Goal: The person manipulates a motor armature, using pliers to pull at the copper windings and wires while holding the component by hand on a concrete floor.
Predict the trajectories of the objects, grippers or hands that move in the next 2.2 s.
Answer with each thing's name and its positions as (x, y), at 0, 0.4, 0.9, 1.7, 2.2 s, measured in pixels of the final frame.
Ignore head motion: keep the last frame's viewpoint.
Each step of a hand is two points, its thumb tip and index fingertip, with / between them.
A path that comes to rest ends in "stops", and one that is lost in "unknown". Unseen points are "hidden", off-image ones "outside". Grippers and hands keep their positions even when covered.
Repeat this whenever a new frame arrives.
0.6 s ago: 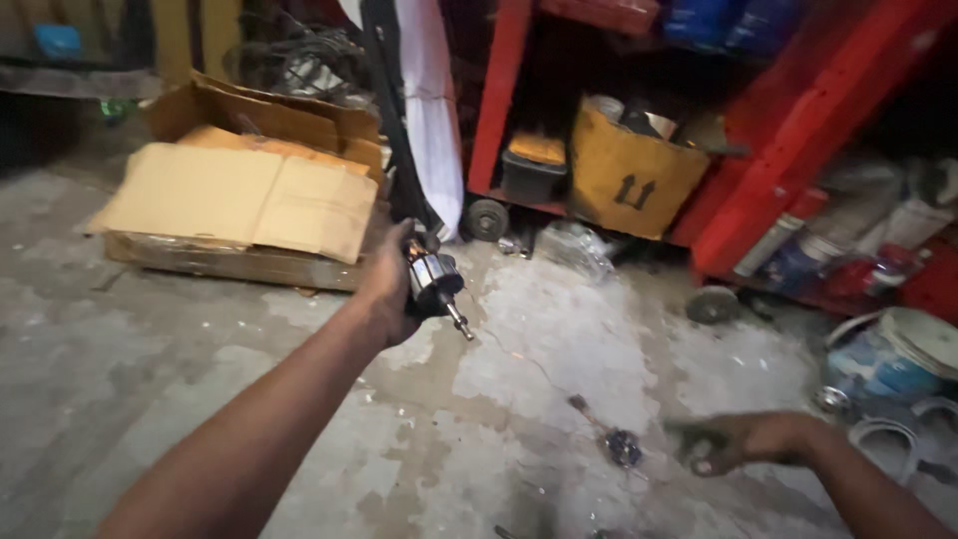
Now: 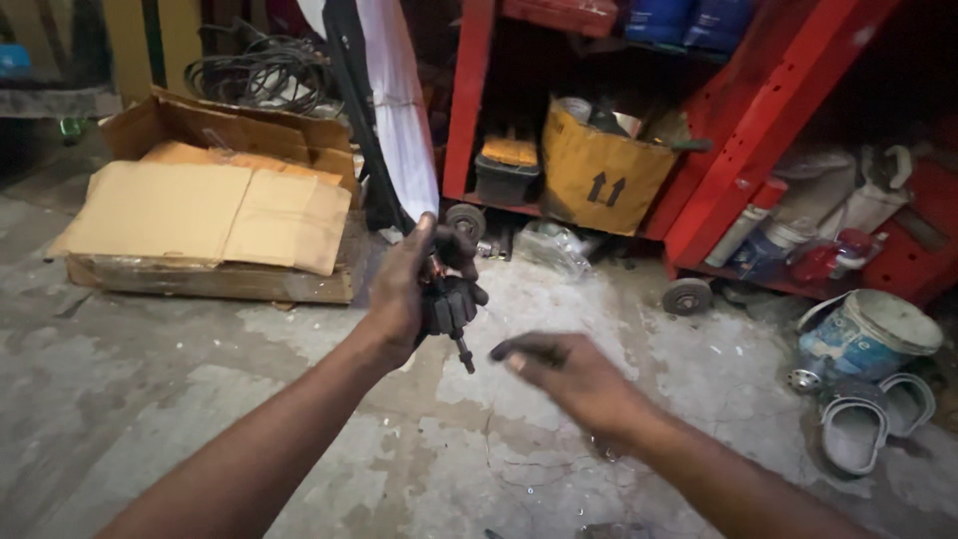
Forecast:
motor armature: (448, 304) (452, 319) (443, 304) (437, 338) (507, 380)
thin copper wire strand: (491, 359) (527, 297) (494, 402) hidden hidden
left hand: (424, 215)/(466, 248) (449, 240)/(473, 292) (422, 222)/(444, 274) (413, 241)/(479, 295) (506, 330)/(561, 285)
right hand: (513, 362)/(499, 355) (564, 309)/(556, 318) (533, 414)/(527, 413) (649, 493)/(631, 448) (492, 446)/(477, 382)

